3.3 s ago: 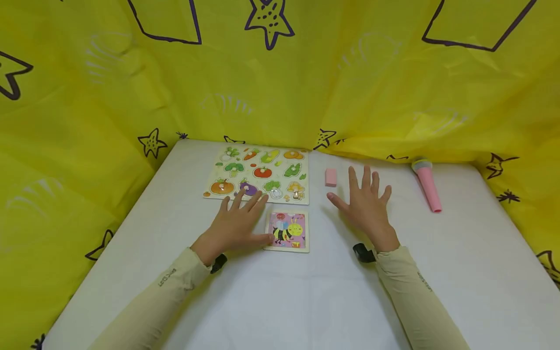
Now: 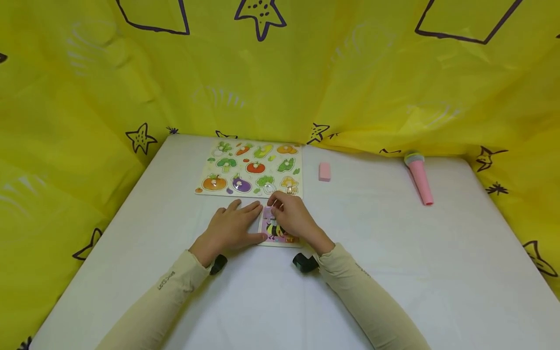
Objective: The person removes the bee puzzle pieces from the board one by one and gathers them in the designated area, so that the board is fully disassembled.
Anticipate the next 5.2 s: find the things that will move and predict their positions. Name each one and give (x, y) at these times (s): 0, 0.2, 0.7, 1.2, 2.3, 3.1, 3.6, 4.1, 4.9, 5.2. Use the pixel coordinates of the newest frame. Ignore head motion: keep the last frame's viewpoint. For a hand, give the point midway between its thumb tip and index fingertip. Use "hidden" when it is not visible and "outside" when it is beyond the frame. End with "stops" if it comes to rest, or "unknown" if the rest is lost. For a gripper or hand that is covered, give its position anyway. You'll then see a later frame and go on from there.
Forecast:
pink corner jigsaw piece: (270, 212) (269, 212) (278, 206) (299, 205) (348, 204) (371, 209) stops
right hand: (274, 209) (275, 208) (284, 201) (306, 200) (355, 200) (379, 205) (378, 207) (367, 202) (309, 204) (290, 208)

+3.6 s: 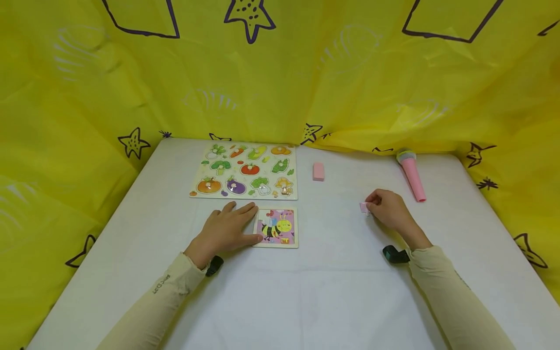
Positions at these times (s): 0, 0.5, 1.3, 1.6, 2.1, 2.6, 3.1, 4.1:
right hand: (372, 205) (360, 200) (304, 204) (285, 209) (276, 218) (276, 219) (277, 216) (280, 210)

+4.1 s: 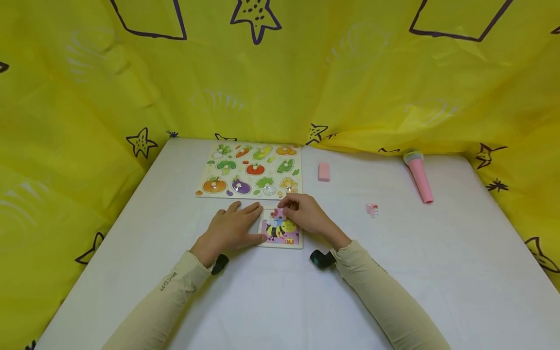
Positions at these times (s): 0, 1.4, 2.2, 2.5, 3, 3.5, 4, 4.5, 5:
pink jigsaw piece with red markings: (278, 213) (304, 209) (340, 208) (353, 207) (372, 206) (387, 209) stops
right hand: (285, 211) (313, 206) (349, 206) (363, 205) (382, 204) (397, 207) stops

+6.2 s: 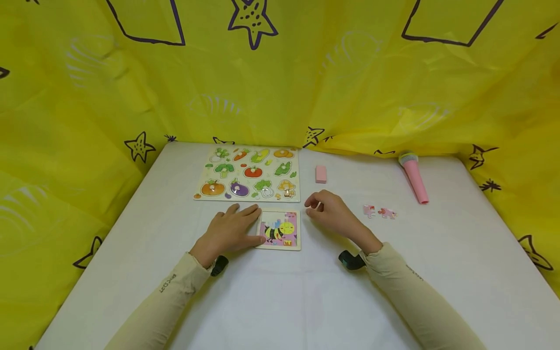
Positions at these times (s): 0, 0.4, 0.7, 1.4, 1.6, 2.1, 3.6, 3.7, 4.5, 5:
pink and yellow corner jigsaw piece: (291, 217) (291, 217) (291, 218) (292, 218) (290, 218) (290, 219) (311, 215) (315, 214) (357, 214) (382, 213)
right hand: (311, 210) (292, 220) (290, 223) (290, 224) (291, 221) (294, 216) (318, 211) (320, 211) (364, 210) (389, 209)

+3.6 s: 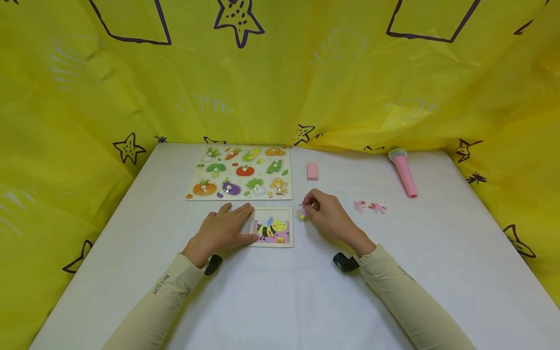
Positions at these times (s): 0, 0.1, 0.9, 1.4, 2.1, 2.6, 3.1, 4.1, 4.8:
pink and yellow corner jigsaw piece: (303, 212) (306, 211) (347, 209) (372, 208) (393, 208) (396, 207) (396, 207) hidden (396, 209)
right hand: (309, 208) (312, 208) (355, 206) (379, 204) (398, 204) (401, 205) (400, 205) (393, 199) (325, 206)

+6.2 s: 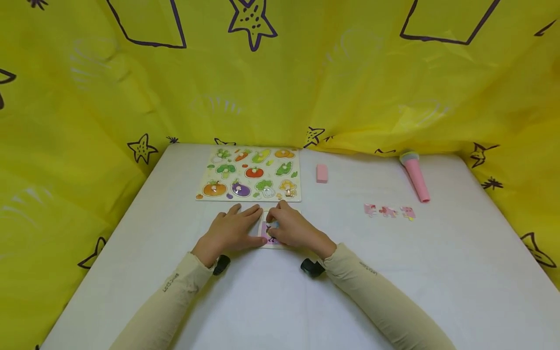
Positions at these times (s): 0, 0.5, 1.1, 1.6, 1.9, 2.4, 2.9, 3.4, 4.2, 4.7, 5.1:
pink jigsaw piece with bee tail stripes: (269, 229) (269, 229) (268, 230) (270, 231) (274, 231) (290, 225) (312, 224) (337, 222) (369, 221) (376, 225) (376, 226)
right hand: (272, 229) (273, 229) (272, 226) (276, 229) (280, 229) (297, 223) (320, 222) (346, 220) (377, 217) (385, 225) (386, 225)

